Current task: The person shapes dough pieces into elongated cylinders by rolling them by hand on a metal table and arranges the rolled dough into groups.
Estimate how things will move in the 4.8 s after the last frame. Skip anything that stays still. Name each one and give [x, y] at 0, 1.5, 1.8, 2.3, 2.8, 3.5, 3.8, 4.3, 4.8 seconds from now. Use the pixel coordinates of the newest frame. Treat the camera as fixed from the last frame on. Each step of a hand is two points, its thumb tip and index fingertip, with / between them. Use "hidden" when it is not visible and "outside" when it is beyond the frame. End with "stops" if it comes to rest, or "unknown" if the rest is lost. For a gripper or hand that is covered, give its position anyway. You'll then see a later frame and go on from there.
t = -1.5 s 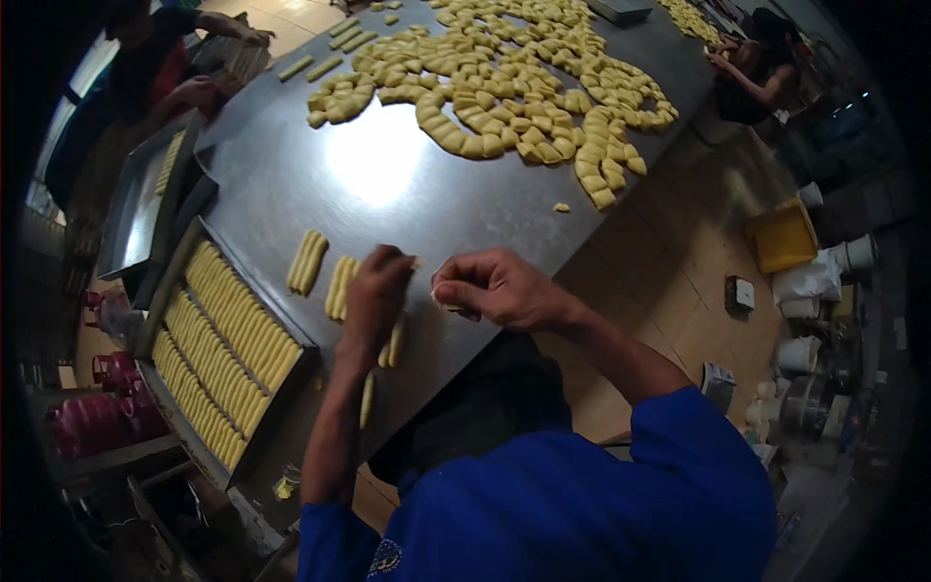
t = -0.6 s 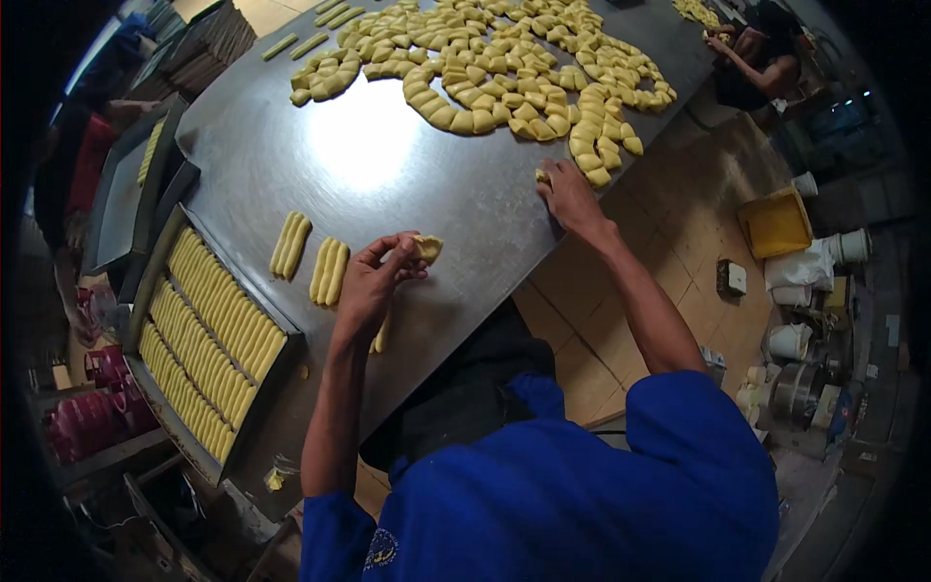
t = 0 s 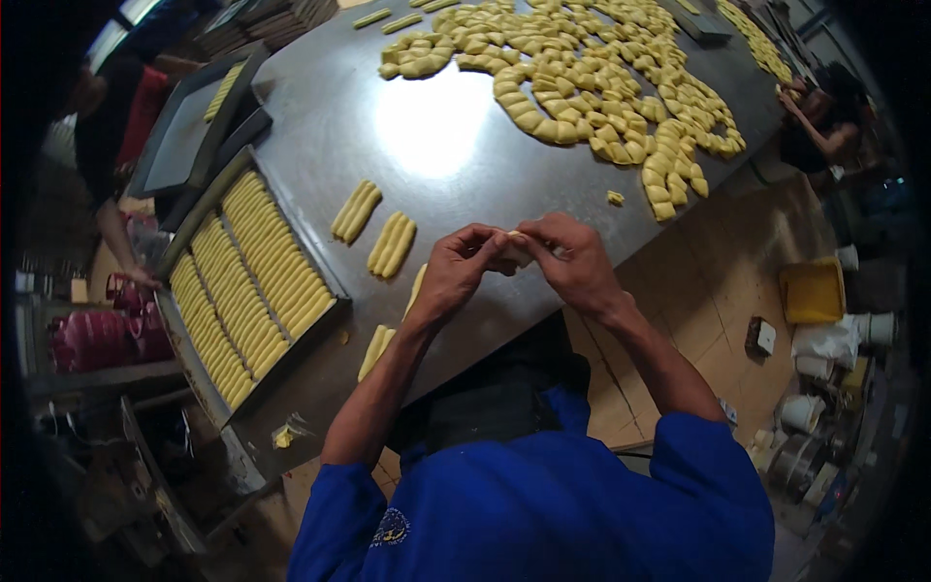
yellow dough piece: [511, 247] [531, 224] [529, 225] [526, 224] stops
yellow dough piece: hidden hidden hidden hidden hidden [551, 129] [545, 154] [538, 183] [513, 180]
left hand: [500, 233]/[507, 236] [523, 222]/[494, 217] [521, 224]/[489, 216] [516, 221]/[479, 214] [516, 217]/[477, 212] [508, 200]/[480, 208] [509, 178]/[496, 174] [525, 179]/[530, 166] [504, 177]/[515, 177]
right hand: [516, 244]/[516, 230] [541, 221]/[560, 212] [536, 218]/[554, 208] [530, 216]/[551, 211] [527, 214]/[552, 209] [543, 134]/[553, 129] [544, 169]/[551, 158] [537, 191]/[546, 165] [525, 177]/[525, 167]

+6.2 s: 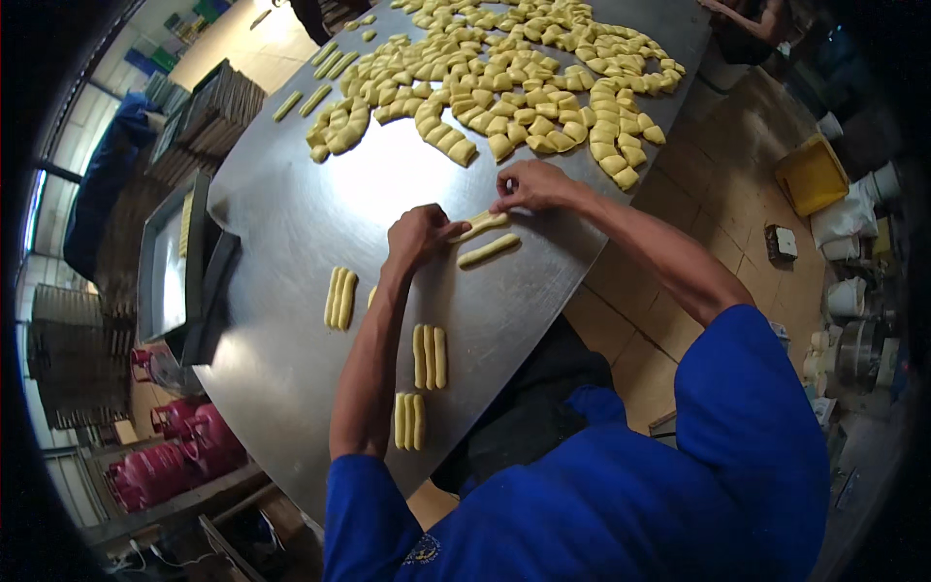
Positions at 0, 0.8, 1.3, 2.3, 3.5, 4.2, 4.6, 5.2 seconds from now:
yellow dough piece: [463, 153] [463, 153] [463, 153] [463, 153] [463, 153] [463, 153] [463, 153] [501, 200]
left hand: [471, 230]/[443, 230] [469, 219]/[437, 229] [465, 215]/[429, 227] [459, 214]/[429, 230] [448, 231]/[440, 224] [469, 258]/[468, 240] [476, 265]/[453, 233] [464, 232]/[457, 220]
right hand: [494, 213]/[514, 198] [482, 211]/[505, 195] [477, 207]/[498, 190] [486, 200]/[510, 192] [508, 198]/[516, 196] [529, 234]/[507, 225] [479, 173]/[492, 175] [512, 200]/[517, 188]

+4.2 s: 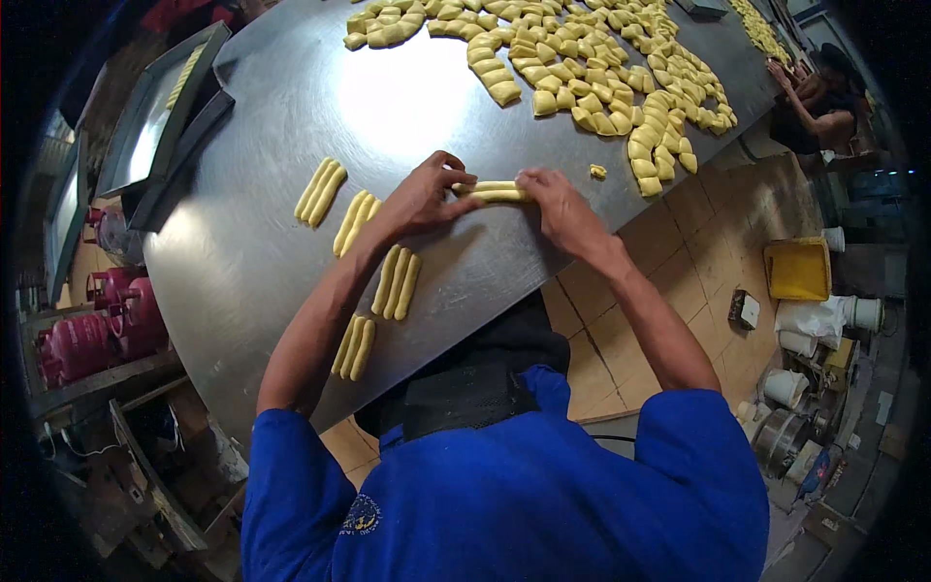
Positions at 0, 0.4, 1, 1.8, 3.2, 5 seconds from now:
yellow dough piece: [505, 93] [505, 93] [536, 152] [498, 156] [504, 156] [498, 177]
left hand: [471, 197]/[476, 179] [477, 207]/[464, 166] [485, 168]/[478, 154] [502, 153]/[494, 155] [496, 149]/[451, 150] [472, 204]/[473, 166]
right hand: [540, 197]/[522, 180] [514, 119]/[522, 128] [541, 158]/[549, 149] [511, 153]/[507, 147] [508, 151]/[534, 145] [529, 186]/[520, 175]

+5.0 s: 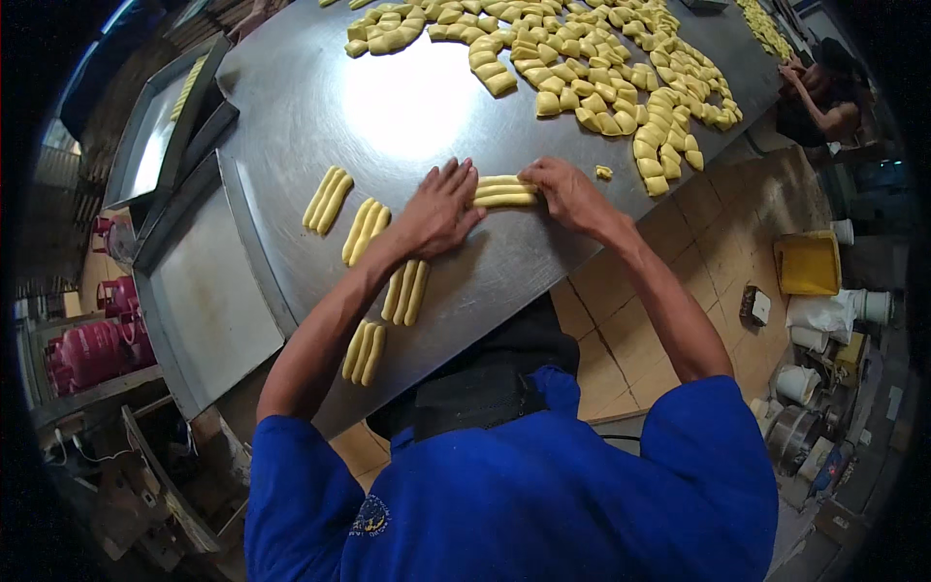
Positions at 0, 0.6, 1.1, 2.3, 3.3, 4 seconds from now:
yellow dough piece: [505, 201] [506, 197] [436, 194] [318, 337] [323, 321] [323, 321]
yellow dough piece: [505, 189] [507, 187] [430, 184] [314, 332] [316, 321] [316, 321]
yellow dough piece: [502, 180] [509, 176] [422, 171] [306, 332] [308, 323] [308, 323]
yellow dough piece: [500, 84] [500, 84] [500, 84] [500, 84] [500, 102] [472, 241]
left hand: [477, 208]/[477, 170] [491, 206]/[487, 162] [353, 314]/[325, 287] [315, 379]/[300, 362] [374, 303]/[363, 275] [462, 228]/[472, 230]
right hand: [534, 188]/[525, 177] [518, 194]/[517, 176] [444, 169]/[439, 145] [344, 326]/[299, 302] [500, 106]/[513, 110] [480, 234]/[483, 215]

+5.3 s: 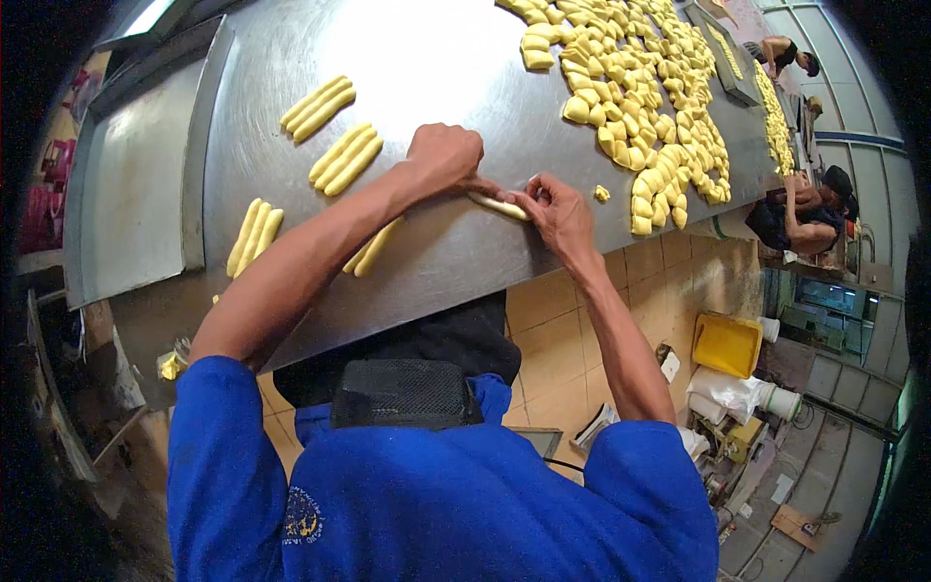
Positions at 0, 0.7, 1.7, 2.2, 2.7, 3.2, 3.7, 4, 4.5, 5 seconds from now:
yellow dough piece: [537, 60] [537, 60] [521, 126] [529, 154] [508, 165] [496, 162] [496, 156] [501, 157] stops
left hand: [493, 194]/[458, 170] [494, 187]/[456, 156] [521, 114]/[521, 117] [527, 138]/[519, 146] [494, 152]/[467, 140] [495, 160]/[454, 136] [501, 151]/[458, 129] [501, 151]/[456, 129] [501, 142]/[452, 126] [486, 134]/[467, 120]
right hand: [511, 197]/[532, 199] [512, 188]/[536, 196] [531, 134]/[532, 125] [537, 147]/[530, 142] [528, 167]/[551, 164] [513, 163]/[540, 157] [516, 153]/[539, 153] [514, 151]/[536, 152] [513, 146]/[537, 148] [528, 152]/[536, 151]

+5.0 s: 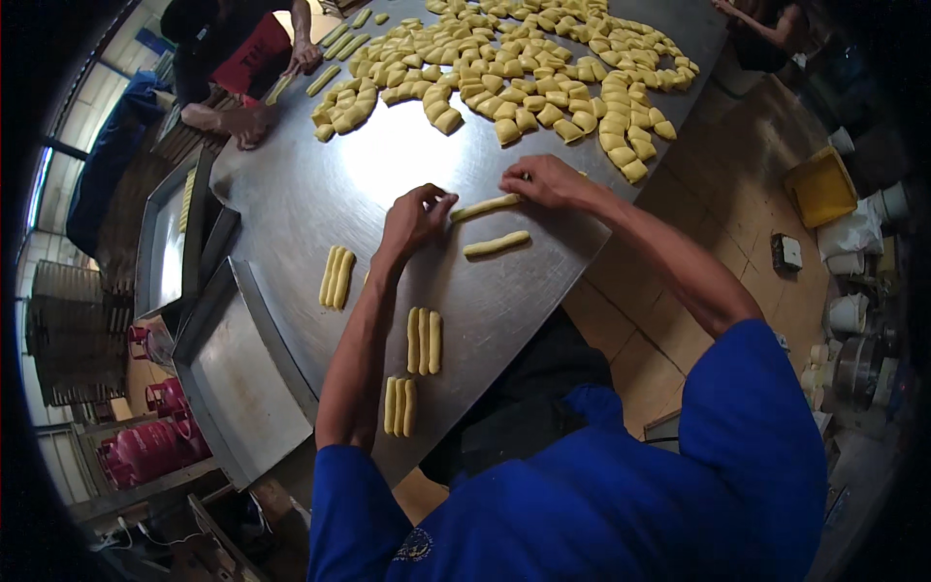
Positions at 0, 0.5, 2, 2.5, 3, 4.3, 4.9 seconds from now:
yellow dough piece: [486, 207] [494, 230] stops
left hand: [458, 207]/[439, 206] [465, 246]/[474, 228] [461, 187]/[469, 185] [474, 205]/[449, 208] [483, 199]/[450, 206] [475, 194]/[440, 205] [456, 204]/[456, 180]
right hand: [497, 194]/[506, 184] [520, 227]/[515, 219] [479, 192]/[474, 193] [506, 192]/[527, 181] [495, 193]/[516, 177] [491, 186]/[512, 171] [507, 187]/[507, 180]

